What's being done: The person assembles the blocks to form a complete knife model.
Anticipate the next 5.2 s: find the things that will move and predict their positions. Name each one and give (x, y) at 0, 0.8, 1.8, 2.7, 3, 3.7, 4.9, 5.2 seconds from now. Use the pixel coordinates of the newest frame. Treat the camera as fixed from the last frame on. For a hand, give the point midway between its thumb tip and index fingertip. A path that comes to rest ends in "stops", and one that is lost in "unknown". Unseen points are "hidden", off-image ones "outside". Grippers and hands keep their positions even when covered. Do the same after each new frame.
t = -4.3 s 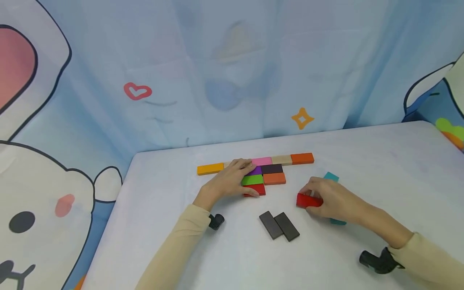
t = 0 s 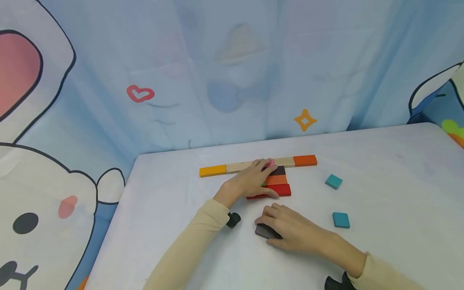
dark brown rectangular block: (269, 231) (286, 199) (295, 169) stops
dark brown rectangular block: (289, 229) (289, 229) (289, 229) (289, 229) (289, 229) (298, 231) (298, 177) (298, 177)
right hand: (273, 230) (291, 201) (301, 170) (301, 170) (291, 186) (301, 233) (307, 178) (307, 179)

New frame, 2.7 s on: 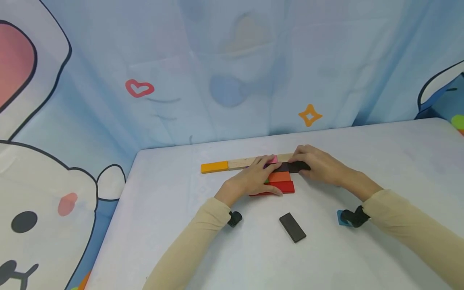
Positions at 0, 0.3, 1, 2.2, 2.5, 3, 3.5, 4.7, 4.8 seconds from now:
dark brown rectangular block: (292, 227) (292, 227) (301, 229) (302, 174) stops
right hand: (305, 168) (295, 184) (305, 232) (311, 175) (311, 176) (311, 178) (338, 179) (349, 178) (346, 176)

